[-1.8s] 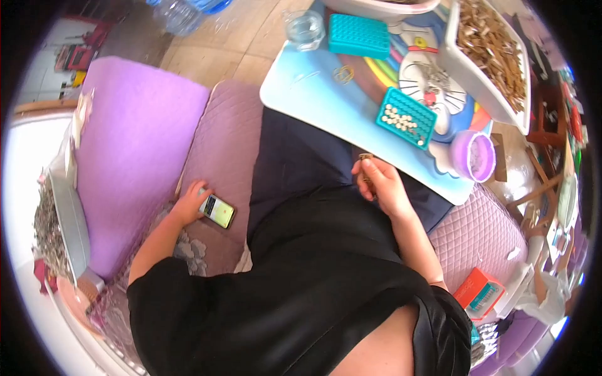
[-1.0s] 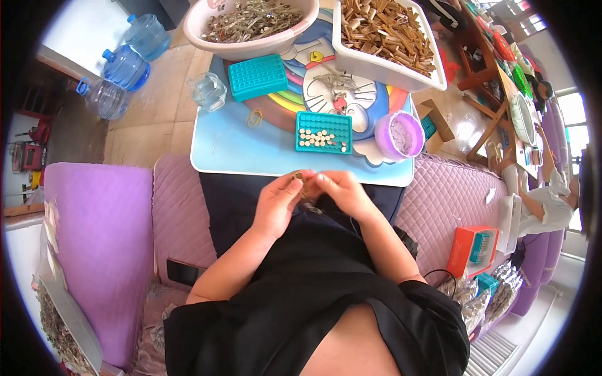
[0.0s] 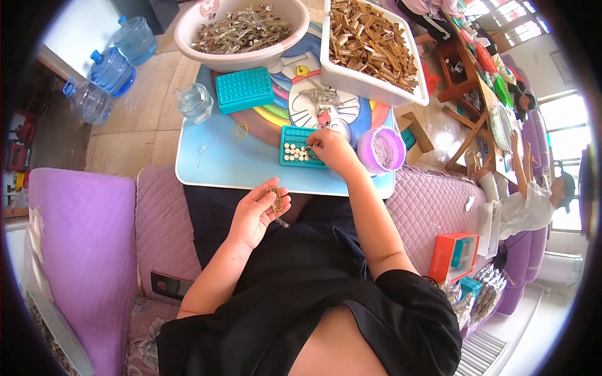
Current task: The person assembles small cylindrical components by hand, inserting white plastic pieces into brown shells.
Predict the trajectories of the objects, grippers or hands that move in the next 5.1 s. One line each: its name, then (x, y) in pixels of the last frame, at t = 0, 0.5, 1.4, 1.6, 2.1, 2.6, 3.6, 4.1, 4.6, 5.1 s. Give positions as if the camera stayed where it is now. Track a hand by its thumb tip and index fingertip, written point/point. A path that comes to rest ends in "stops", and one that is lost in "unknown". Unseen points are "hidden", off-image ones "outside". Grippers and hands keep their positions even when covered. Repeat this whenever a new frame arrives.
brown shell with wire light string: (276, 199) (277, 198) (283, 202) (283, 204) (282, 201) (281, 197) (282, 195) (285, 193) (294, 149) hidden
left hand: (269, 193)/(276, 181) (270, 193)/(278, 180) (275, 190)/(283, 178) (276, 193)/(287, 184) (275, 193)/(287, 185) (278, 192)/(286, 181) (284, 198)/(285, 182) (274, 189)/(283, 175) (281, 143)/(291, 138) (307, 162)/(305, 147)
right hand: (314, 148)/(311, 143) (312, 147)/(307, 143) (288, 192)/(285, 184) (291, 193)/(286, 186) (320, 150)/(319, 143) (304, 180)/(303, 172) (288, 195)/(292, 189) (290, 186)/(281, 177) (323, 117)/(317, 116) (311, 142)/(295, 137)

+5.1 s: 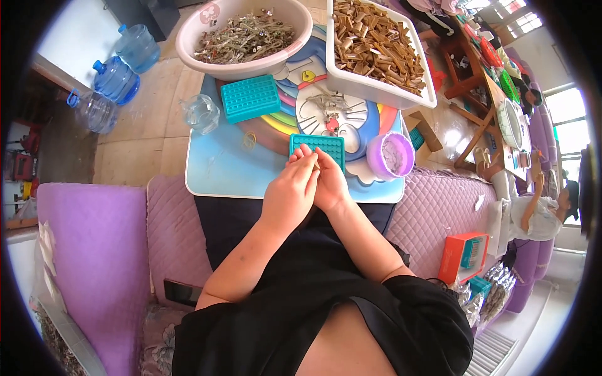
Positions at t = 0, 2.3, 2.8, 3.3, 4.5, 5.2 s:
brown shell with wire light string: hidden hidden (280, 171) hidden (297, 181) (293, 182)
right hand: (319, 149)/(303, 146) (316, 163)/(313, 159) (320, 158)/(317, 155) (316, 163)/(314, 158) (308, 174)/(306, 168) (313, 168)/(313, 163)

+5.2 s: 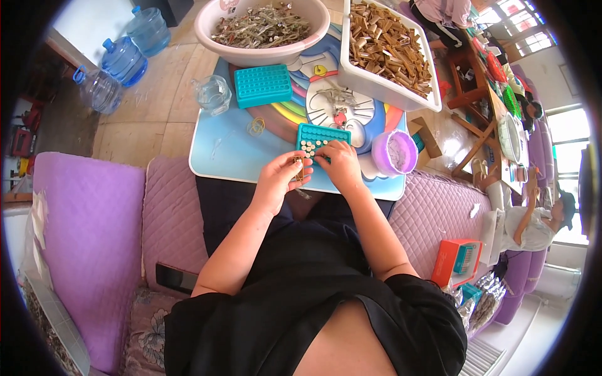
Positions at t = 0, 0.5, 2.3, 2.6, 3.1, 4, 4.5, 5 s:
brown shell with wire light string: (299, 169) (302, 164) (299, 160) (298, 161) (298, 156) (310, 166) stops
brown shell cover: hidden hidden hidden hidden hidden (325, 155) (313, 161) (312, 163)
left hand: (299, 162)/(305, 154) (304, 166)/(305, 151) (291, 158)/(299, 146) (287, 156)/(293, 145) (287, 155)/(293, 142) (300, 161)/(308, 148) (302, 164)/(307, 150) (314, 171)/(316, 154)
right hand: (318, 159)/(319, 154) (311, 164)/(311, 157) (309, 166)/(306, 158) (309, 177)/(304, 167) (367, 62)/(363, 56) (328, 161)/(332, 151) (317, 174)/(323, 163) (313, 176)/(318, 164)

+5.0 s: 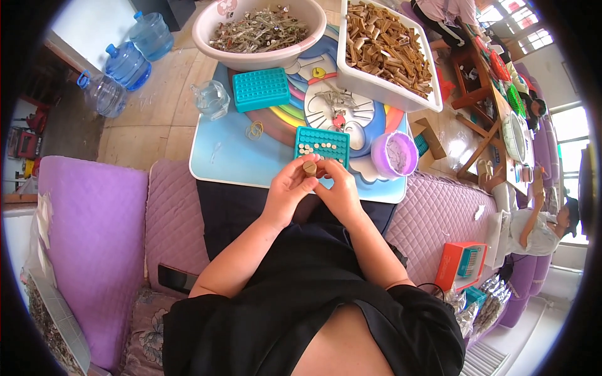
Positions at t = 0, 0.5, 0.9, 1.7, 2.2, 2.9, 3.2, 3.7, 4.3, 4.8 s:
brown shell with wire light string: (309, 169) (309, 178) (310, 178) (316, 188) (318, 187) (324, 185) (312, 197) (306, 184) (319, 184) (316, 181)
brown shell cover: (309, 166) (309, 176) (310, 176) (316, 186) (318, 186) (323, 182) (313, 195) (306, 182) (319, 182) (316, 179)
left hand: (311, 174)/(314, 158) (313, 182)/(317, 165) (317, 187)/(317, 172) (322, 192)/(324, 177) (320, 193)/(320, 177) (324, 195)/(324, 177) (326, 204)/(325, 197) (319, 189)/(320, 190) (316, 184)/(331, 176) (315, 183)/(330, 176)
right hand: (311, 180)/(316, 167) (309, 190)/(312, 173) (323, 187)/(327, 166) (328, 176)/(323, 160) (323, 195)/(326, 174) (322, 188)/(316, 171) (393, 151)/(393, 143) (391, 153)/(389, 144) (356, 173)/(357, 171) (330, 186)/(336, 181)

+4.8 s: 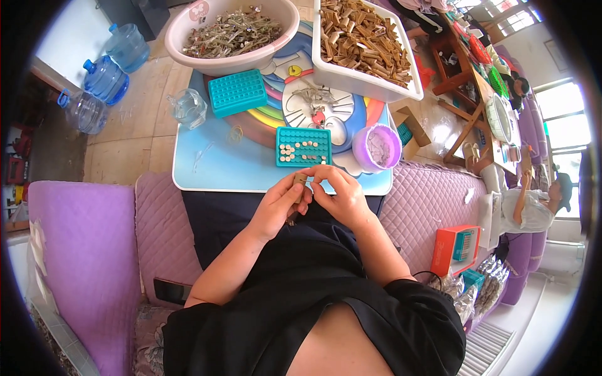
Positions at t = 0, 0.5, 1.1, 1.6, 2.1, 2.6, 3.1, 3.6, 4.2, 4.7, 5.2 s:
brown shell with wire light string: (299, 181) (299, 180) (299, 181) (297, 182) (355, 194) hidden hidden hidden hidden hidden hidden
brown shell cover: (299, 180) (299, 179) (299, 180) (297, 181) (356, 192) hidden hidden hidden hidden hidden hidden
left hand: (299, 184)/(313, 175) (301, 188)/(302, 170) (299, 184)/(306, 173) (300, 187)/(300, 175) (313, 200)/(318, 175) (280, 180)/(299, 177) (355, 192)/(381, 214) unknown
right hand: (314, 184)/(319, 179) (308, 188)/(313, 180) (309, 186)/(309, 180) (306, 190)/(305, 184) (368, 192)/(364, 181) (397, 156)/(395, 157) (420, 126)/(418, 122) (455, 93)/(458, 87) (392, 62)/(395, 61) (423, 64)/(418, 61) (399, 54)/(399, 50)

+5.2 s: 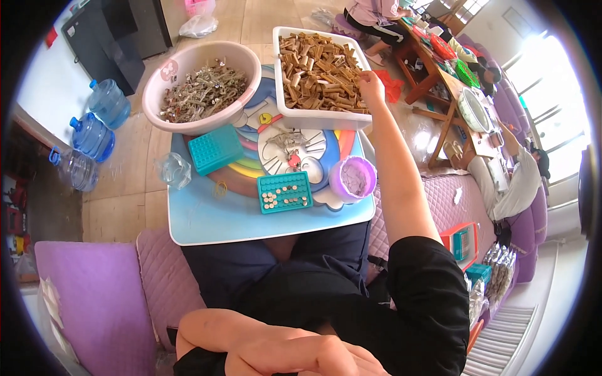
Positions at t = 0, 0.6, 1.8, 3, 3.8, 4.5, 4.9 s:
brown half shell: hidden hidden hidden hidden (290, 210) (260, 230) (256, 232)
bundled wire light string: (288, 140) (288, 140) (288, 140) (288, 140) (288, 140) (288, 140) (300, 138)
left hand: outside outside (194, 332)/(260, 307) outside/(258, 362) (259, 227)/(251, 226) (248, 223)/(261, 215) (246, 226)/(258, 217)
right hand: (360, 79)/(360, 74) (370, 81)/(369, 77) (325, 68)/(324, 66) (342, 64)/(341, 67) (295, 221)/(298, 219) (300, 159)/(294, 156) (309, 121)/(307, 115)

